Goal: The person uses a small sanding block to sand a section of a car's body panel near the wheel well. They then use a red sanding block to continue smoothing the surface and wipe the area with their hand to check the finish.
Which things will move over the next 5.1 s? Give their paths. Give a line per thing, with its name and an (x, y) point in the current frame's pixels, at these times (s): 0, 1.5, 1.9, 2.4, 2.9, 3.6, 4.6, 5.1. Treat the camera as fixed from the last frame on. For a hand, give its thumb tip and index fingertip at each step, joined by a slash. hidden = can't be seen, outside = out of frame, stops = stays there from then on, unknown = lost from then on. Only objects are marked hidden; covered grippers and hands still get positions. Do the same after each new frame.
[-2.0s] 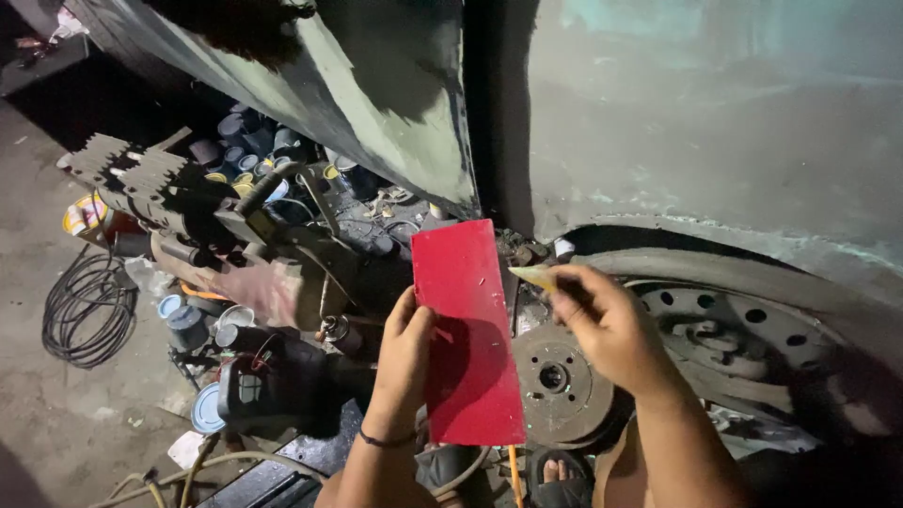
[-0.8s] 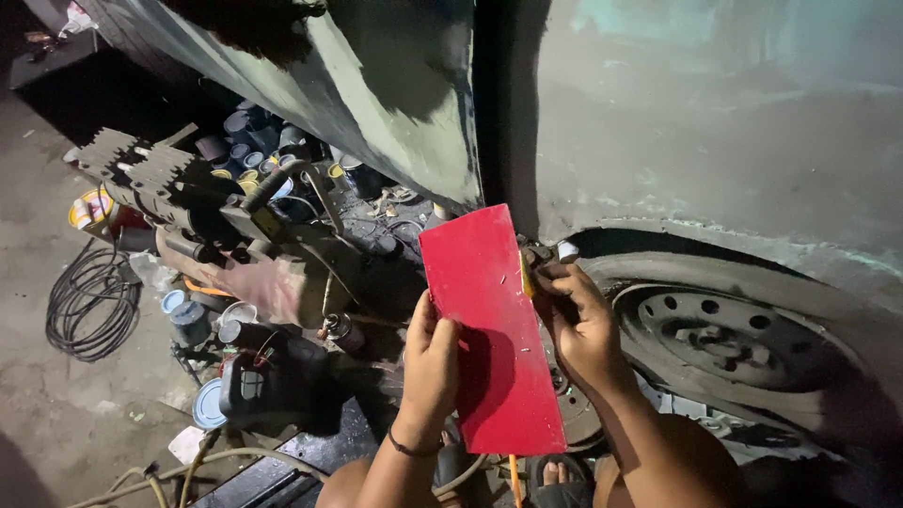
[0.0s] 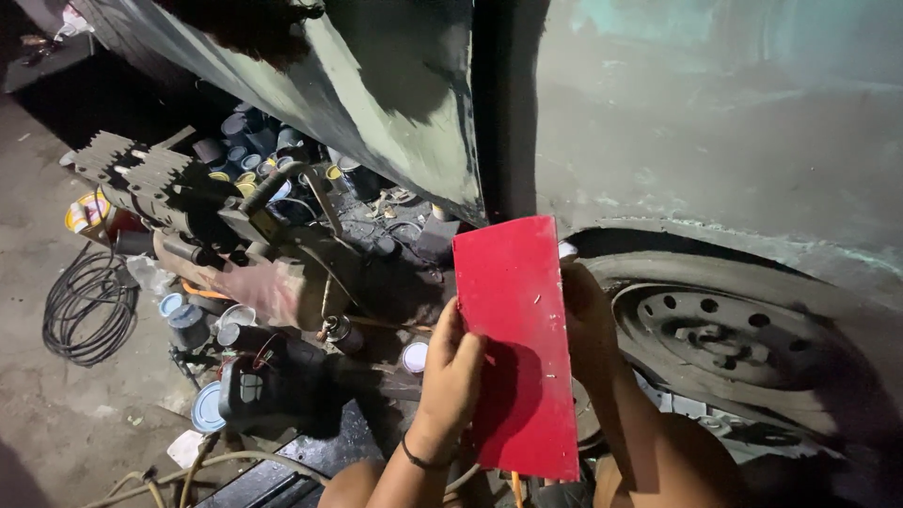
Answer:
red rectangular plastic sheet: (516, 347) (498, 299) (510, 298) (527, 297) (535, 291) (509, 292) (511, 283) (503, 281)
small yellow putty scraper: hidden (734, 243) outside outside outside outside outside outside
left hand: (476, 332)/(485, 298) (463, 297)/(469, 272) (477, 294)/(484, 270) (494, 290)/(504, 271) (502, 287)/(513, 267) (475, 291)/(488, 269) (481, 279)/(490, 259) (469, 279)/(478, 254)
right hand: (531, 298)/(536, 273) (696, 265)/(735, 215) outside outside outside outside outside outside

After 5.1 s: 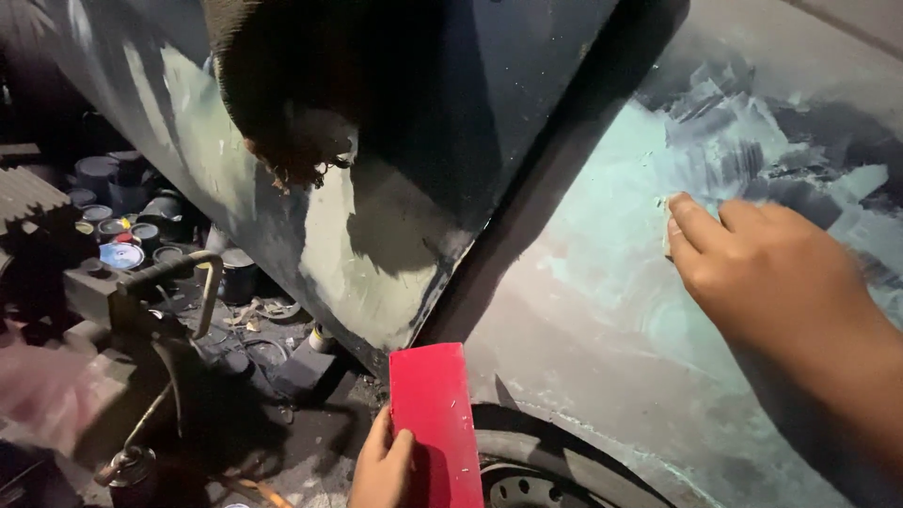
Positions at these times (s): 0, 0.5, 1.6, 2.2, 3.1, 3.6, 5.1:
small yellow putty scraper: (669, 229) (659, 223) hidden hidden (648, 221) stops
right hand: (724, 235)/(693, 231) (717, 236)/(687, 232) (705, 226)/(697, 242) (717, 218)/(708, 257) (691, 219)/(675, 225) (663, 211)/(678, 232) (661, 212)/(669, 220)

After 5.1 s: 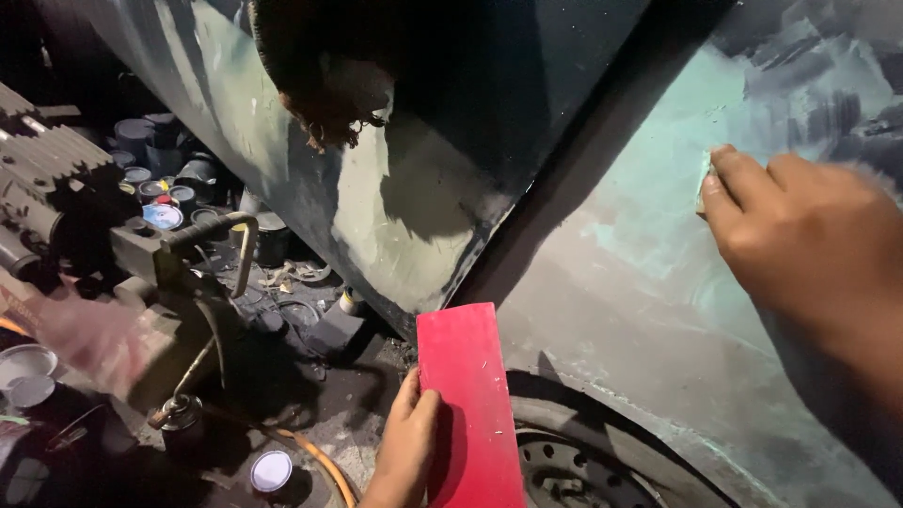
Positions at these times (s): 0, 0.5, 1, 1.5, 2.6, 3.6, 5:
red rectangular plastic sheet: (470, 409) (474, 409) (471, 409) (499, 415) (464, 481) (464, 461) (436, 473)
small yellow putty scraper: (705, 185) (706, 185) (681, 179) (629, 299) (520, 443) (523, 423) (533, 461)
left hand: (434, 397)/(452, 370) (438, 396)/(455, 374) (437, 395)/(453, 369) (467, 403)/(469, 373) (447, 465)/(439, 424) (443, 450)/(437, 408) (416, 470)/(396, 413)
right hand: (722, 177)/(731, 186) (717, 181)/(727, 190) (720, 186)/(704, 186) (653, 317)/(635, 299) (531, 435)/(528, 426) (536, 421)/(536, 407) (548, 456)/(550, 449)

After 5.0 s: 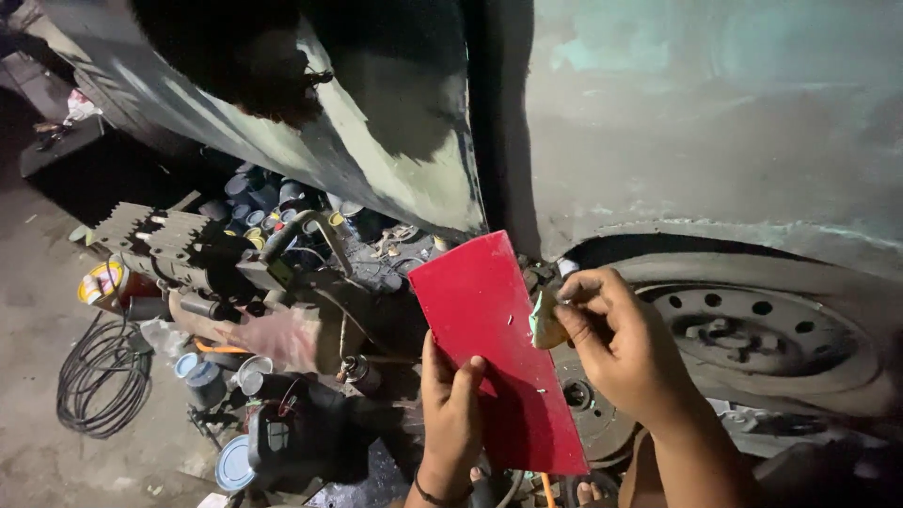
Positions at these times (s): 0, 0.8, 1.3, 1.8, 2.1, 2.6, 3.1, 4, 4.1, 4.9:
red rectangular plastic sheet: (497, 356) (508, 371) (507, 358) (495, 347) (494, 345) (480, 338) (502, 352) (483, 343) (490, 344) (480, 339)
small yellow putty scraper: (546, 320) (559, 293) (570, 270) (551, 275) (520, 284) (509, 319) (523, 304) (520, 324) stops
left hand: (474, 358)/(448, 320) (484, 364)/(475, 322) (482, 354)/(473, 316) (473, 347)/(461, 317) (469, 341)/(451, 312) (463, 338)/(446, 310) (477, 341)/(470, 318) (459, 340)/(447, 321) (467, 340)/(454, 317) (459, 338)/(449, 320)
right hand: (559, 312)/(562, 305) (579, 293)/(582, 280) (599, 280)/(593, 262) (570, 292)/(572, 264) (564, 314)/(533, 285) (540, 341)/(515, 322) (561, 325)/(524, 306) (563, 351)/(523, 329) stops

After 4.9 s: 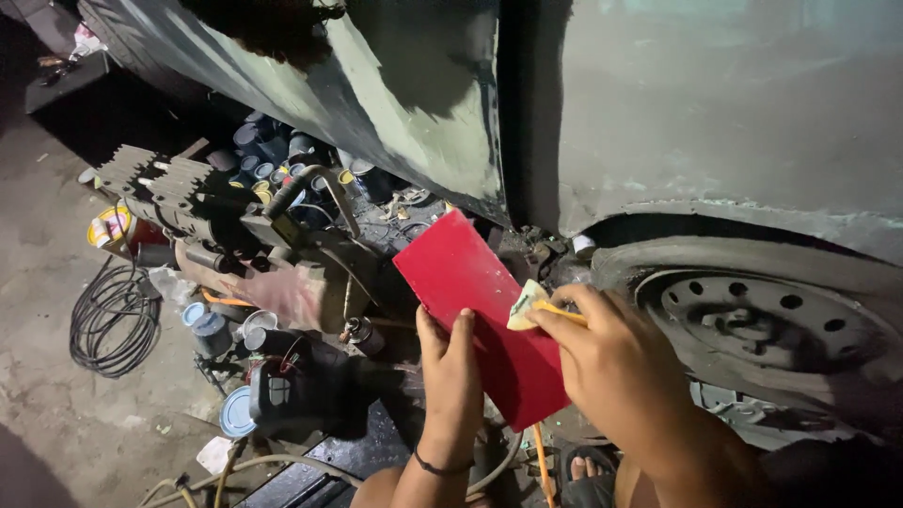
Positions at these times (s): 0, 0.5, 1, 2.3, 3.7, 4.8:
red rectangular plastic sheet: (485, 317) (495, 323) (523, 334) (512, 334) (518, 336) (492, 323)
small yellow putty scraper: (532, 306) (529, 304) (529, 286) (524, 295) (530, 294) (517, 300)
left hand: (464, 315)/(454, 295) (473, 316)/(458, 290) (499, 324)/(489, 295) (486, 321)/(479, 296) (497, 323)/(486, 294) (477, 320)/(469, 301)
right hand: (575, 333)/(538, 309) (565, 325)/(533, 309) (561, 302)/(541, 270) (544, 324)/(532, 294) (555, 325)/(540, 294) (536, 333)/(526, 299)

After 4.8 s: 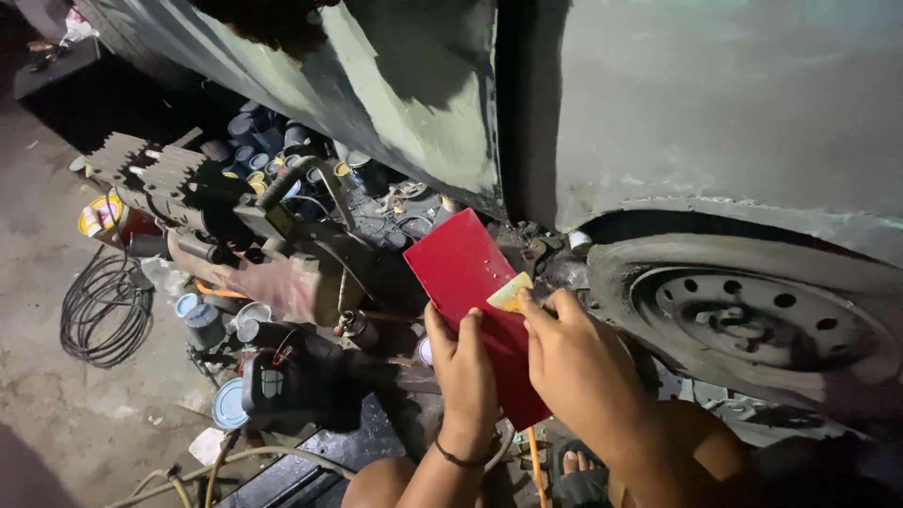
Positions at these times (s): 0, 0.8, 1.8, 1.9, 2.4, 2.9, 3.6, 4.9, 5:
red rectangular plastic sheet: (487, 317) (511, 325) (524, 333) (517, 329) (477, 307) (514, 311) (492, 310) (485, 317) (495, 321)
small yellow putty scraper: (512, 295) (525, 278) (532, 271) (528, 278) (520, 315) (543, 270) (527, 302) (524, 287) (527, 276)
left hand: (472, 314)/(464, 296) (491, 316)/(486, 289) (501, 319)/(495, 295) (496, 317)/(489, 294) (459, 301)/(450, 282) (490, 302)/(486, 284) (472, 305)/(462, 287) (454, 318)/(460, 300) (464, 323)/(469, 301)
right hand: (531, 328)/(521, 294) (543, 306)/(532, 267) (549, 301)/(541, 263) (546, 311)/(537, 273) (544, 347)/(527, 317) (568, 292)/(559, 249) (549, 325)/(534, 300) (542, 312)/(532, 276) (546, 304)/(535, 265)

